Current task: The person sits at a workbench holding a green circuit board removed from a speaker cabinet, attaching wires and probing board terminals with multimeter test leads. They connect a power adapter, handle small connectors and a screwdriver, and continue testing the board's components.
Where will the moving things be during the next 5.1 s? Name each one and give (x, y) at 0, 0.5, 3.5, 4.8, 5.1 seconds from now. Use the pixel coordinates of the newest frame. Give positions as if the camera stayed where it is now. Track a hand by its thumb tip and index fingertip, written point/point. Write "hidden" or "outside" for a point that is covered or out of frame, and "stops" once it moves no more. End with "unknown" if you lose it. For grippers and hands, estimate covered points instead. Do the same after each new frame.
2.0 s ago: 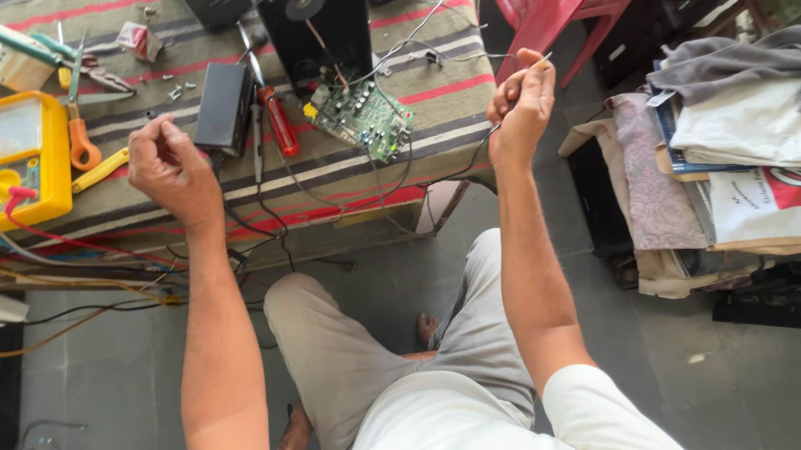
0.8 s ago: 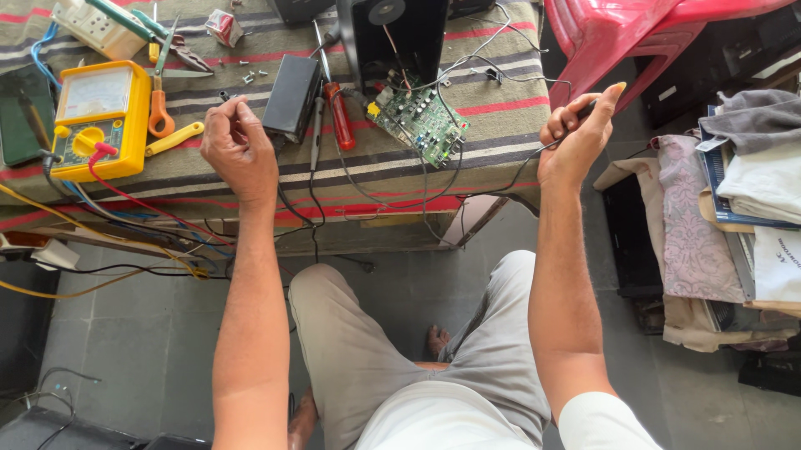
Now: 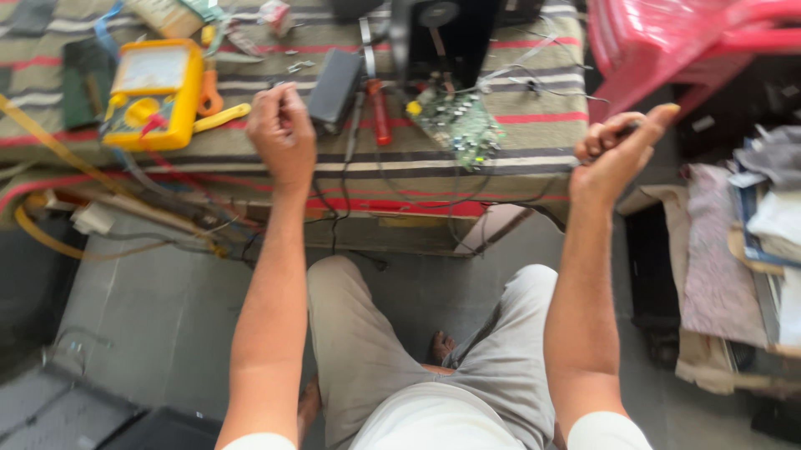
black power adapter brick: (335, 89) (335, 89) (298, 86) (320, 85) (319, 87)
thin black cable with metal-tipped plug: (623, 130) (618, 127) hidden (566, 164) (566, 165)
left hand: (287, 89)/(294, 84) (290, 86)/(293, 82) (296, 78)/(271, 61) (345, 102)/(296, 62) (345, 103)/(298, 64)
right hand: (679, 112)/(623, 132) (674, 102)/(622, 129) (581, 100)/(584, 83) (606, 96)/(626, 68) (609, 94)/(616, 69)

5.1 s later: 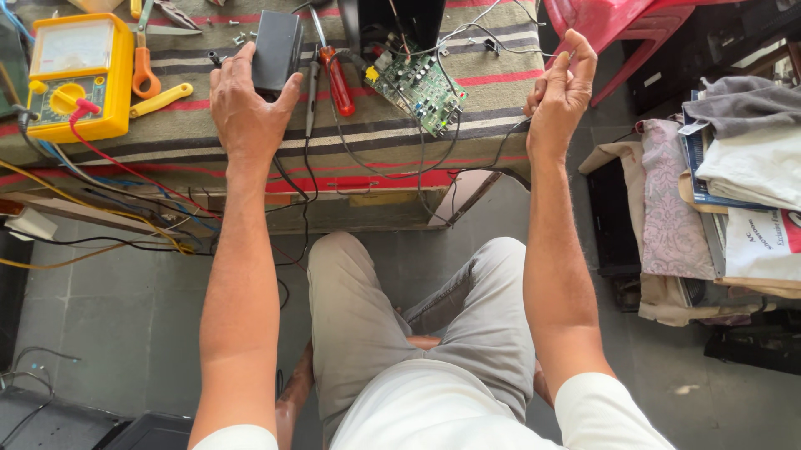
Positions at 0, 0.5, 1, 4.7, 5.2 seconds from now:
thin black cable with metal-tipped plug: (531, 115) (510, 127) (527, 56) hidden hidden
right hand: (566, 40)/(571, 14) (485, 53)/(496, 28) (500, 32)/(490, 33) unknown

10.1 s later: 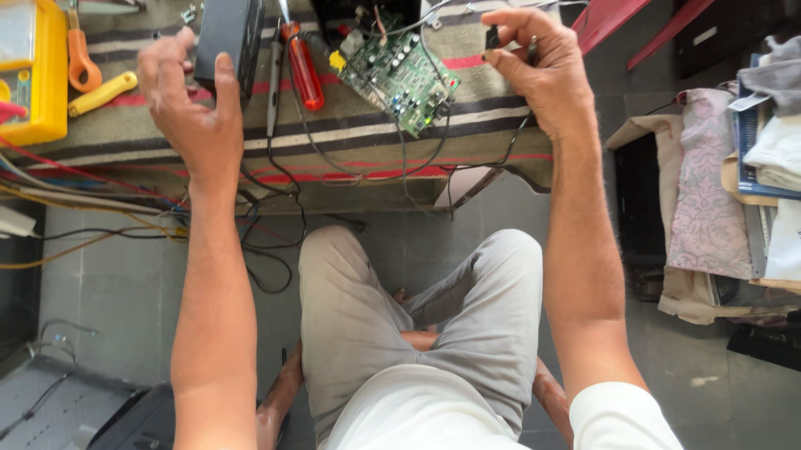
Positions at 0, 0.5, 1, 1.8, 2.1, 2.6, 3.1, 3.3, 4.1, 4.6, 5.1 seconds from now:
small black knob-like connector: (492, 40) (491, 42) (498, 34) (488, 35) (489, 35) (491, 33) (491, 32) (489, 33) (479, 33) (478, 32) (473, 39)
thin black cable with metal-tipped plug: (532, 50) (531, 51) (540, 45) (531, 44) (531, 44) (532, 45) (532, 44) (531, 44) (509, 52) (505, 51) (516, 108)
left hand: (224, 59)/(192, 34) (278, 72)/(270, 52) (312, 80)/(308, 65) (424, 130)/(409, 120) (423, 129)/(412, 120) (425, 131)/(414, 124) (427, 132)/(415, 120) (424, 132)/(414, 121) (416, 135)/(399, 115) (273, 87)/(266, 76) (289, 86)/(282, 82)
right hand: (483, 58)/(487, 24) (483, 60)/(485, 26) (497, 40)/(497, 16) (491, 39)/(494, 42) (491, 39)/(495, 43) (494, 41)/(497, 37) (494, 38)/(495, 26) (493, 38)/(493, 25) (476, 42)/(482, 23) (476, 44)/(487, 12) (524, 1)/(512, 17)

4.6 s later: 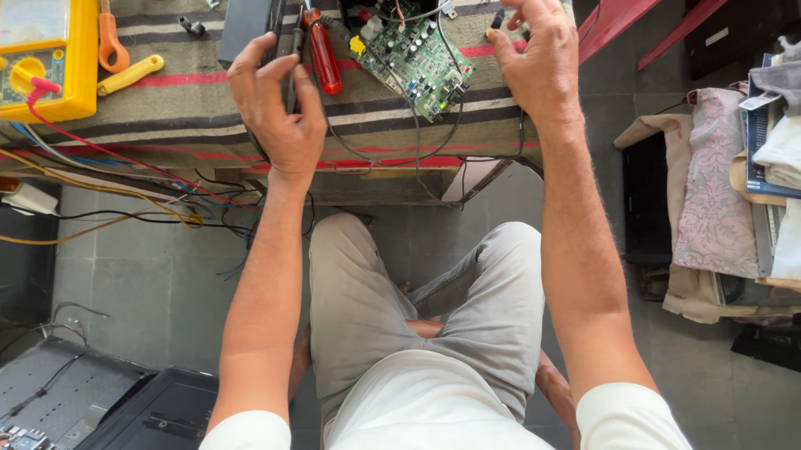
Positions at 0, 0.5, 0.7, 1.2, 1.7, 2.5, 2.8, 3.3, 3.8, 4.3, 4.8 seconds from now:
thin black cable with metal-tipped plug: (523, 40) (531, 97) (531, 98) (530, 98) (488, 140) (449, 139) (451, 140) (452, 141) (472, 98) stops
left hand: (298, 69)/(292, 59) (313, 69)/(307, 65) stops
right hand: (494, 33)/(507, 1) outside/(530, 7) outside/(525, 15) outside/(520, 21) (468, 119)/(478, 118) (434, 123)/(440, 117) (435, 123)/(441, 117) (437, 124)/(443, 117) (465, 95)/(469, 84) (464, 90)/(467, 84) (465, 87)/(468, 86)

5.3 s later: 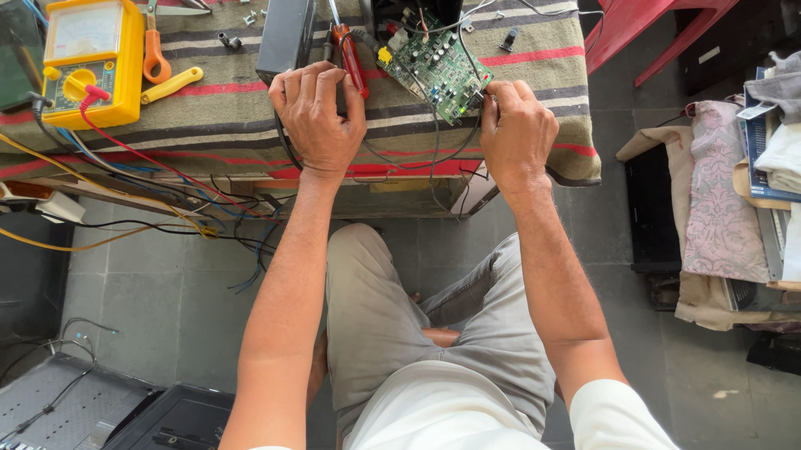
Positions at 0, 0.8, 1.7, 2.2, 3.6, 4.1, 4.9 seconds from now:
thin black cable with metal-tipped plug: (491, 103) (487, 101) (522, 146) (534, 137) (495, 110) (541, 120) (545, 116)
right hand: (487, 97)/(489, 90) (486, 96)/(488, 91) (539, 67)/(546, 56) (567, 67)/(544, 80) (477, 93)/(484, 97) (566, 43)/(568, 32) (576, 38)/(554, 60)

